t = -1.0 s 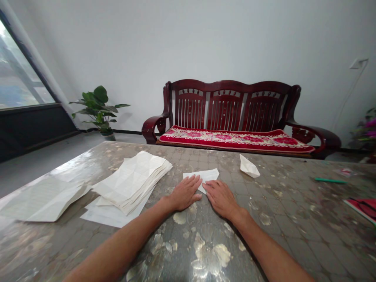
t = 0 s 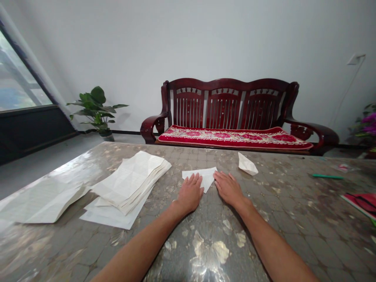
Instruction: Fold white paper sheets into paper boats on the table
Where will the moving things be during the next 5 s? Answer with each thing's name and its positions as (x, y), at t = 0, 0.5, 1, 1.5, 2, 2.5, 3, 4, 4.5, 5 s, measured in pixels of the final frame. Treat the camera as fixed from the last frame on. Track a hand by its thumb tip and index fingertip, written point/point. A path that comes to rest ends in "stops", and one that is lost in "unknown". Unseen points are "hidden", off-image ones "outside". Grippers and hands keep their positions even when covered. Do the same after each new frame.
white folded paper sheet: (201, 178) (204, 180) (207, 184) (206, 184) (206, 184) (206, 187) (205, 186) (206, 185) (205, 187) (205, 190)
left hand: (202, 188)/(202, 178) (204, 194)/(205, 181) (204, 200)/(207, 187) (204, 200)/(208, 191) (204, 198)/(208, 190) (200, 187)/(203, 184) (197, 185)/(201, 186) (200, 194)/(205, 184) (196, 184)/(196, 185) (195, 187)/(193, 171)
right hand: (216, 182)/(212, 175) (218, 179)/(217, 182) (223, 180)/(220, 174) (225, 178)/(218, 175) (218, 183)/(214, 179) (216, 183)/(209, 183) (217, 185)/(210, 186) (212, 193)/(209, 189) (220, 187)/(220, 189) (218, 188)/(217, 181)

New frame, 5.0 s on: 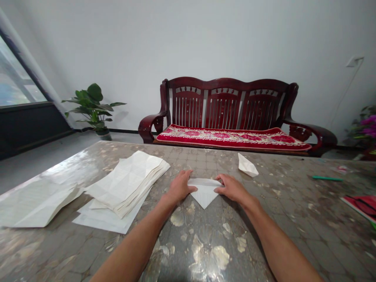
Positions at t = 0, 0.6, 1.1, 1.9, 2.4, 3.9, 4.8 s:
white folded paper sheet: (204, 192) (206, 195) (208, 180) (204, 185) stops
left hand: (194, 188)/(192, 172) (194, 194)/(193, 191) (195, 179)/(194, 180) (193, 190)/(199, 188) (195, 193)/(202, 189) (190, 185)/(188, 188) (189, 185)/(187, 187)
right hand: (217, 190)/(216, 183) (216, 186)/(219, 185) (223, 179)/(216, 177) (220, 191)/(208, 188) (216, 195)/(210, 193) (218, 187)/(219, 188) (218, 185)/(219, 187)

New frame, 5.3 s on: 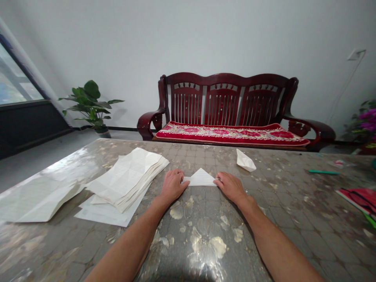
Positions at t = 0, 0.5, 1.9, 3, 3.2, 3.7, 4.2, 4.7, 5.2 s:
left hand: (186, 181)/(183, 184) (185, 181)/(193, 172) (204, 197)/(207, 185) (198, 193)/(201, 185) (197, 192)/(199, 187) (190, 193)/(188, 182) (190, 182)/(188, 179) (195, 188)/(195, 178) (185, 178)/(194, 175)
right hand: (216, 180)/(217, 181) (216, 180)/(216, 179) (217, 180)/(216, 179) (218, 180)/(215, 180) (204, 189)/(199, 180) (208, 190)/(208, 176) (213, 183)/(210, 176) (214, 184)/(212, 170) (208, 192)/(202, 179)

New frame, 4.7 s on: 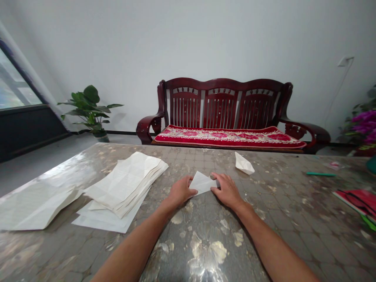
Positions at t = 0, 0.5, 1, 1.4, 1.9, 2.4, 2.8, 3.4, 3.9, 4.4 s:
white folded paper sheet: (201, 183) (199, 186) (201, 189) (197, 181) (197, 180) (195, 178) stops
left hand: (194, 192)/(194, 182) (185, 182)/(193, 179) (196, 194)/(201, 190) (190, 188)/(198, 183) (191, 189)/(200, 187) (200, 193)/(201, 190) (201, 188)/(201, 188) (199, 189)/(201, 190) (200, 196)/(206, 192) (200, 197)/(206, 191)
right hand: (214, 187)/(211, 174) (207, 195)/(202, 183) (212, 189)/(204, 177) (217, 192)/(207, 191) (212, 196)/(205, 190) (207, 191)/(208, 194) (208, 191)/(207, 190) (208, 188)/(208, 190) (210, 188)/(207, 174) (211, 189)/(207, 186)

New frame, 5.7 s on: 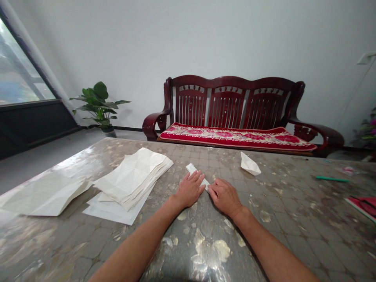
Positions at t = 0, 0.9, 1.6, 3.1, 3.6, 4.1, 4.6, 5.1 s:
left hand: (204, 186)/(204, 177) (194, 173)/(194, 164) (195, 169)/(192, 168) (200, 186)/(199, 183) (200, 185)/(197, 181) (200, 185)/(196, 185) (201, 185)/(199, 185) (202, 184)/(201, 186)
right hand: (210, 187)/(211, 193) (213, 190)/(214, 196) (213, 189)/(214, 195) (207, 187)/(206, 188) (209, 185)/(208, 189) (209, 186)/(208, 187) stops

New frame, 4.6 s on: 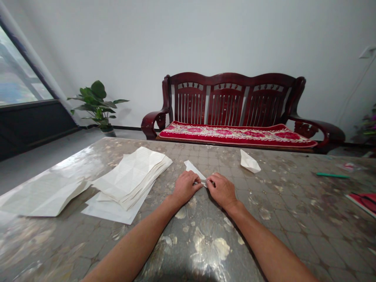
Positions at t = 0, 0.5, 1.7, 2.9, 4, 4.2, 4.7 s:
left hand: (200, 184)/(198, 184) (201, 183)/(200, 184) (200, 182)/(204, 181) (203, 188)/(209, 182) (200, 183)/(197, 188) (195, 175)/(193, 179) (198, 177)/(199, 174)
right hand: (209, 180)/(207, 184) (210, 180)/(208, 183) (209, 182)/(209, 184) (211, 179)/(211, 174) (213, 185)/(208, 187) stops

